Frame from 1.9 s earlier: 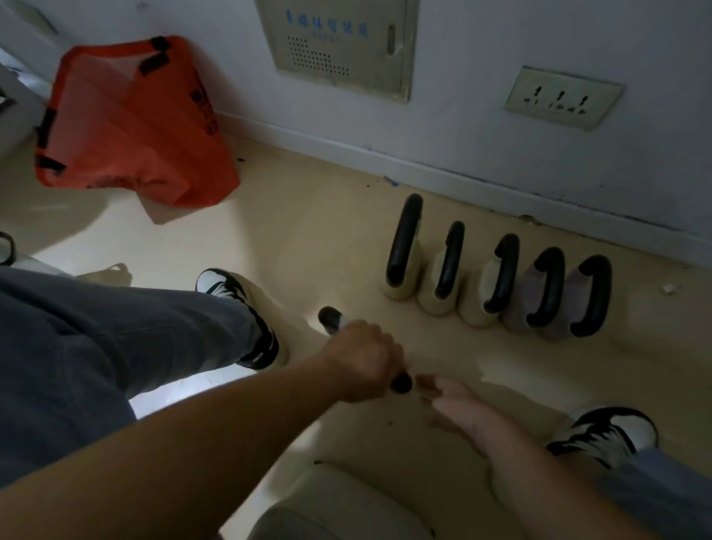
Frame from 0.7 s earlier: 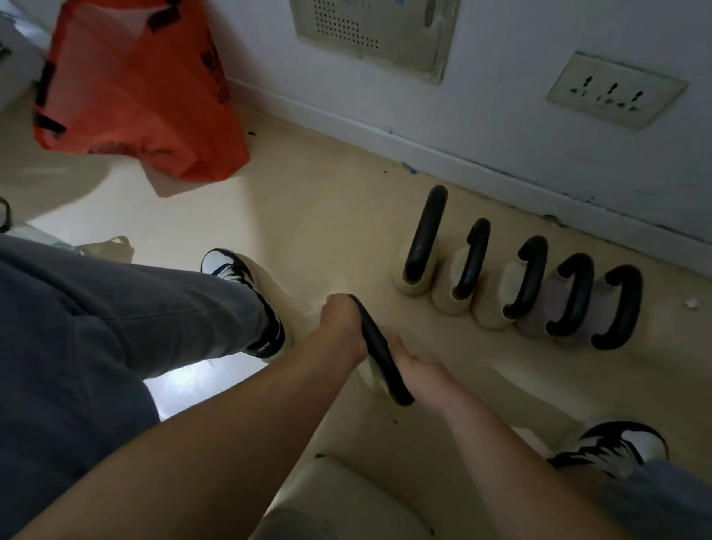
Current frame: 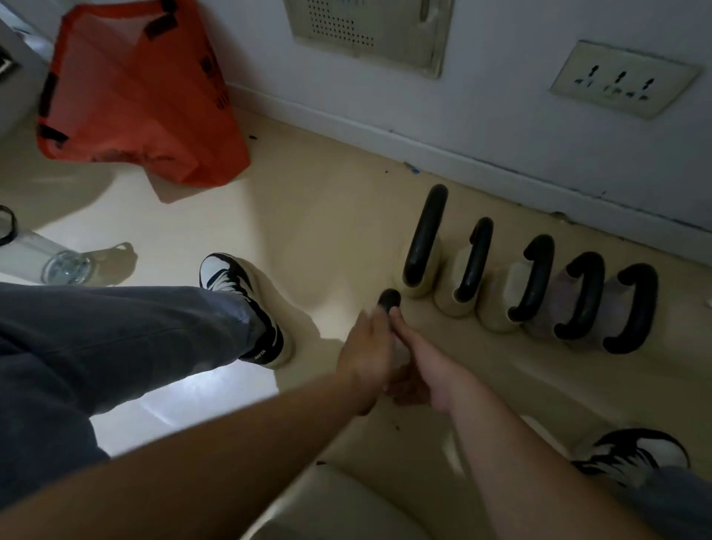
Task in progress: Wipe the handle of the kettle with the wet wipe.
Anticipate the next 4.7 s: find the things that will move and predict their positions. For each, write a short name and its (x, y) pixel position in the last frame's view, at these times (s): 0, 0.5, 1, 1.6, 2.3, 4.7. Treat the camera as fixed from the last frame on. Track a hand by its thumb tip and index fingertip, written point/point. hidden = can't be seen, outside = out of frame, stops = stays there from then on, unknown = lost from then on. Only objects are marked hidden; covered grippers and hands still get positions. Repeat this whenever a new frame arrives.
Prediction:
large cream kettlebell with black handle: (387, 340) (374, 347) (371, 351) (370, 348) (353, 390) (353, 390)
white wet wipe: (395, 351) (350, 366) (347, 374) (347, 397) (399, 317) (351, 304)
left hand: (378, 302)/(392, 317) (352, 372)/(358, 355) (351, 369)/(370, 380) (347, 392)/(370, 400) (372, 274)/(395, 287) (338, 266)/(343, 284)
right hand: (387, 310)/(370, 350) (386, 300)/(382, 338) (377, 305)/(378, 346) (376, 304)/(374, 347) (444, 286)/(398, 313) (409, 302)/(387, 321)

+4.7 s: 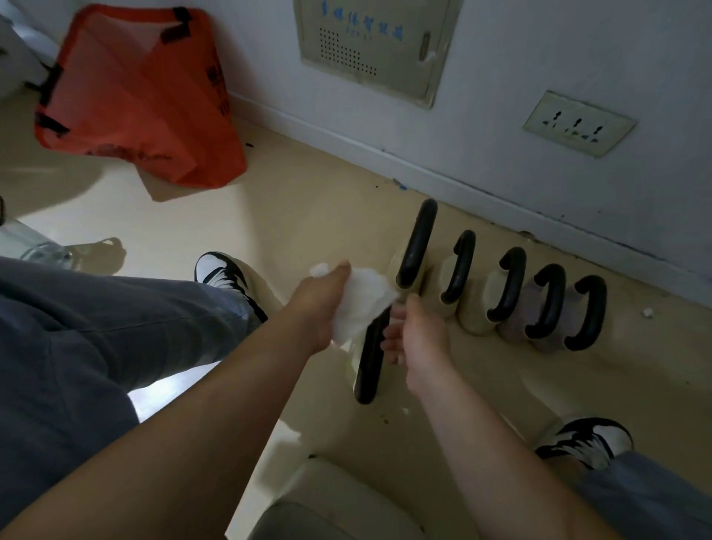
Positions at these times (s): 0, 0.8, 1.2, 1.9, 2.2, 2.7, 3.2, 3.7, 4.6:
large cream kettlebell with black handle: (370, 354) (379, 345) (387, 328) (373, 353) (378, 341) (378, 339) (382, 334) (373, 356) (378, 348)
white wet wipe: (358, 298) (404, 283) (393, 329) (320, 378) (389, 389) (392, 380) (391, 334) (395, 287) (331, 325)
left hand: (349, 263)/(350, 281) (402, 290)/(391, 289) (389, 372)/(403, 333) (337, 376)/(338, 380) (364, 354)/(367, 357) (357, 357)/(360, 371) (397, 385)/(394, 341) (402, 304)/(394, 280) (346, 330)/(355, 346)
right hand: (410, 297)/(390, 314) (414, 314)/(385, 330) (418, 316)/(381, 333) (406, 339)/(380, 365) (409, 338)/(383, 361) (415, 335)/(385, 359) (428, 331)/(391, 346) (434, 341)/(397, 359) (421, 325)/(393, 341)

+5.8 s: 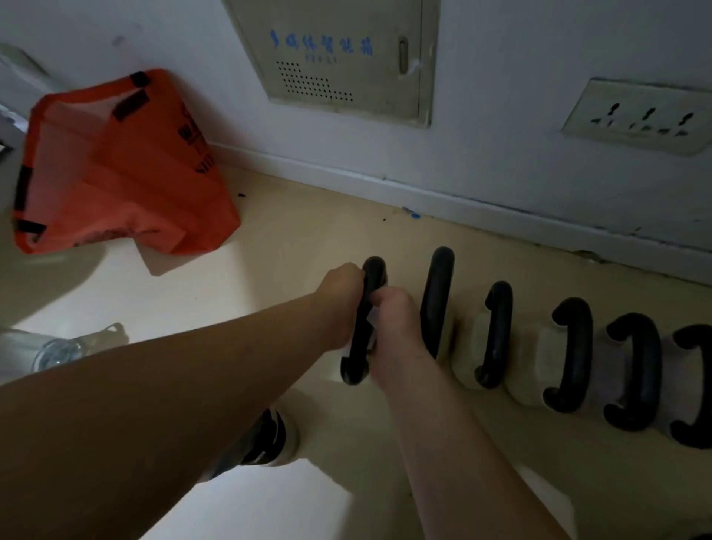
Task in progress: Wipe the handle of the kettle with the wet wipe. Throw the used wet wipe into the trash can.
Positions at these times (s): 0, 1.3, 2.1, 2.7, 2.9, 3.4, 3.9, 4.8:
large cream kettlebell with black handle: (362, 323) (381, 287) (381, 287) (381, 287) (381, 287) (381, 287) (381, 287) hidden
white wet wipe: (373, 320) (385, 367) outside outside hidden hidden hidden hidden
left hand: (362, 285)/(372, 296) (395, 375)/(393, 396) unknown
right hand: (365, 300)/(351, 301) (428, 346)/(406, 350) unknown

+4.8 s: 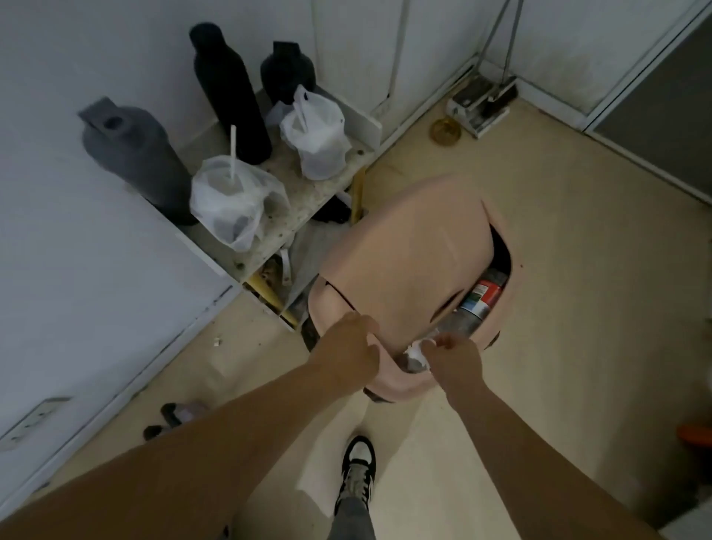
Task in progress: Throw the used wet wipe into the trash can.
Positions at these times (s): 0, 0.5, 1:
left hand: (373, 343)/(377, 325) (362, 325)/(374, 283) (350, 345)/(353, 308)
right hand: (424, 347)/(426, 354) (409, 356)/(415, 358) (378, 345)/(377, 355)

